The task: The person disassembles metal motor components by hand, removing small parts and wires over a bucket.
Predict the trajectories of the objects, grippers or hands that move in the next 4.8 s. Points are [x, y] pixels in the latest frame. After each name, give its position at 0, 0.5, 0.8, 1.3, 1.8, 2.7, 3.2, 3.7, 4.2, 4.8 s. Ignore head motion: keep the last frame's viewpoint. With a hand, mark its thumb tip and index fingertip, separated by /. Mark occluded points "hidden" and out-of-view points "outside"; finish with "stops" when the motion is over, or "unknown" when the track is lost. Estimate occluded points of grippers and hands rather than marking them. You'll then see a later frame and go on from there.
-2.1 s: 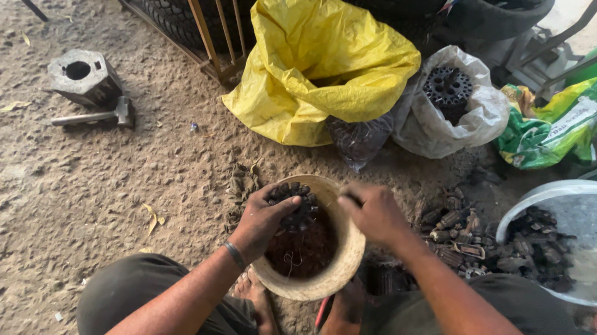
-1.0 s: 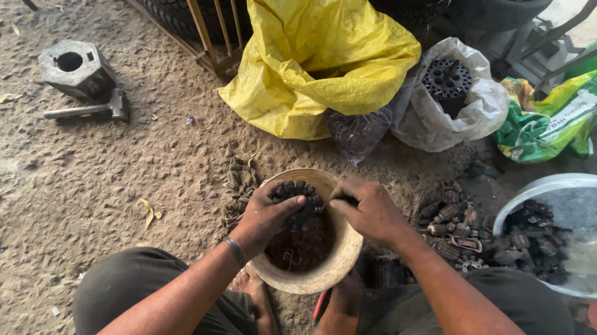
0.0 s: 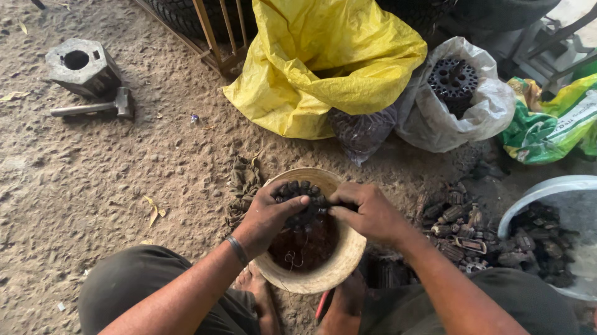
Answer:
dark round motor stator with coils: [301, 204] [297, 200] [293, 198] [300, 204] [295, 197] [299, 203] [297, 201] [289, 190] [297, 197] [295, 200]
left hand: [306, 198]/[304, 189] [303, 194]/[302, 186] [301, 192]/[300, 184] [306, 197]/[304, 189] [301, 189]/[300, 180] [304, 198]/[303, 188] [301, 193]/[297, 184] [296, 183]/[293, 178] [301, 190]/[300, 181] [298, 191]/[296, 182]
right hand: [333, 215]/[332, 207] [341, 206]/[344, 200] [348, 210]/[347, 206] [334, 205]/[333, 200] [342, 212]/[339, 214] [330, 208]/[328, 198] [336, 200]/[340, 199] [359, 185]/[363, 181] [331, 211]/[333, 207] [333, 200]/[333, 205]

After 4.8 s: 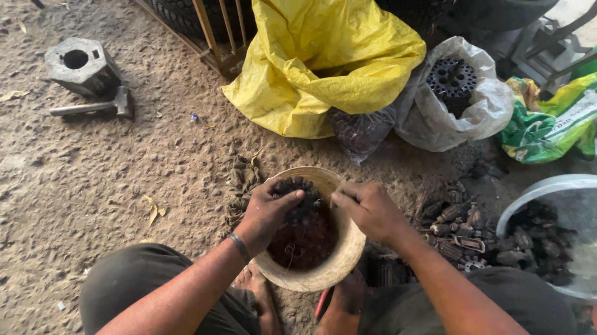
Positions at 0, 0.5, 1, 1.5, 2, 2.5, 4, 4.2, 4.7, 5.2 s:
dark round motor stator with coils: [297, 200] [288, 191] [302, 200] [294, 196] [302, 201] [295, 198] [303, 202] [300, 201] [304, 205] [299, 201]
right hand: [335, 200]/[335, 205] [346, 212]/[346, 219] [335, 202]/[333, 197] [342, 214]/[341, 213] [335, 208]/[334, 202] [344, 219]/[342, 215] [337, 207]/[335, 201] [340, 209]/[339, 207] [346, 202]/[343, 191] [338, 212]/[337, 210]

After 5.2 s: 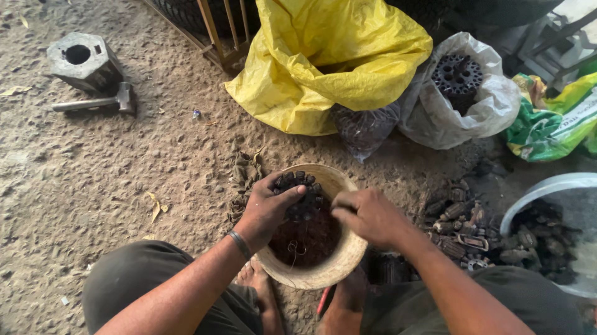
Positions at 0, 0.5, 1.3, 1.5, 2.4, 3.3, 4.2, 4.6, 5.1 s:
thin copper wire strand: hidden hidden [325, 215] hidden hidden [334, 195] hidden hidden hidden
right hand: [337, 206]/[337, 204] [344, 201]/[341, 187] [339, 218]/[339, 216] [348, 198]/[348, 190] [348, 207]/[349, 208] [345, 197]/[345, 194] [330, 206]/[329, 199] stops

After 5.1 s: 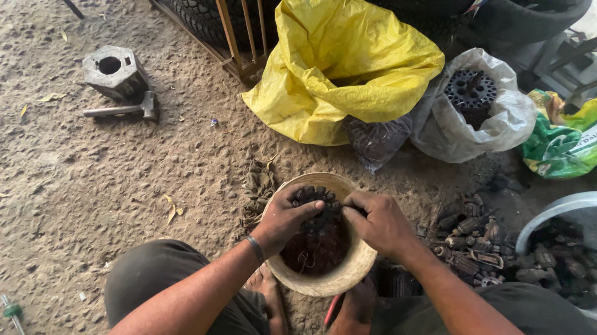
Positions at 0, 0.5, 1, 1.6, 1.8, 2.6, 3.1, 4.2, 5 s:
dark round motor stator with coils: [316, 209] [316, 207] [315, 202] [304, 195] [309, 192] [317, 201] [310, 199] [317, 208] [319, 202]
left hand: [321, 203]/[319, 191] [321, 201]/[320, 187] [321, 198]/[319, 186] [308, 187]/[309, 182] [311, 192]/[311, 179] [321, 198]/[319, 186] [314, 190]/[316, 182] [325, 207]/[324, 193] [324, 201]/[313, 189]
right hand: [346, 212]/[348, 208] [343, 216]/[344, 208] [347, 207]/[348, 202] [332, 224]/[329, 227] [335, 222]/[328, 216] [351, 205]/[344, 205] [350, 210]/[342, 203] [354, 208]/[351, 189] [346, 215]/[348, 213]

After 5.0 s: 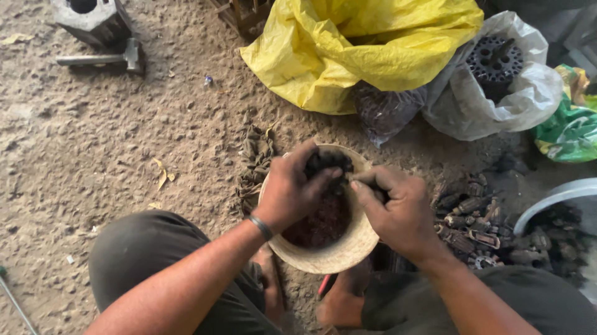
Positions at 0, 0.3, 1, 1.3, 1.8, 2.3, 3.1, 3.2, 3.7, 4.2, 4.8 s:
dark round motor stator with coils: [327, 172] [331, 177] [339, 184] [327, 173] [327, 192] [327, 191] [334, 195] [334, 194] [303, 160] [330, 143] [361, 123]
thin copper wire strand: hidden [358, 176] [359, 180] [359, 182] [359, 186] [355, 191] [348, 173] [347, 171] [343, 161] hidden hidden
left hand: [334, 172]/[321, 158] [340, 179]/[338, 162] [349, 192]/[339, 176] [335, 169]/[321, 159] [327, 166]/[336, 168] [318, 160]/[332, 167] [335, 176]/[324, 182] [337, 177]/[325, 183] [319, 156]/[308, 148] [462, 173]/[440, 151] [373, 130]/[353, 123]
right hand: [357, 189]/[358, 186] [367, 175]/[366, 173] [363, 172]/[366, 171] [361, 184]/[368, 183] [372, 190]/[375, 184] [365, 200]/[367, 195] [349, 197]/[353, 184] [346, 197]/[353, 185] [400, 196]/[401, 194] [313, 196]/[313, 188] [385, 190]/[390, 183]

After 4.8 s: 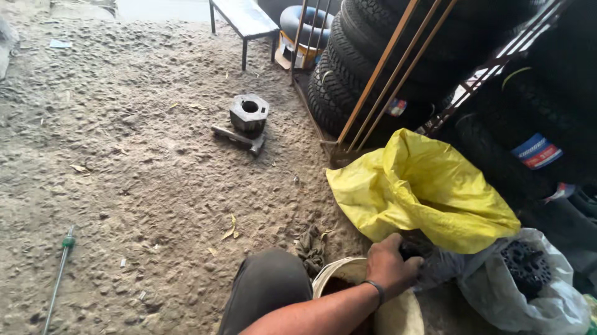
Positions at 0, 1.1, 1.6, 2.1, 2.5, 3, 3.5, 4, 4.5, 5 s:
dark round motor stator with coils: [410, 253] [389, 266] [399, 274] [406, 269] [409, 266] [407, 264] [403, 273] [400, 277] [407, 300] [409, 299]
red-handled cutting pliers: hidden outside outside [424, 326] [426, 320] [426, 323] outside outside hidden hidden
left hand: [418, 262]/[404, 250] [401, 255]/[400, 251] [406, 272]/[401, 263] [411, 275]/[396, 265] [419, 272]/[408, 260] [418, 259]/[416, 255] [413, 271]/[411, 262] [418, 279]/[407, 267] [417, 304]/[413, 290] [421, 299]/[418, 291]
right hand: [421, 307]/[426, 305] outside outside outside outside outside outside outside outside/[442, 330] outside

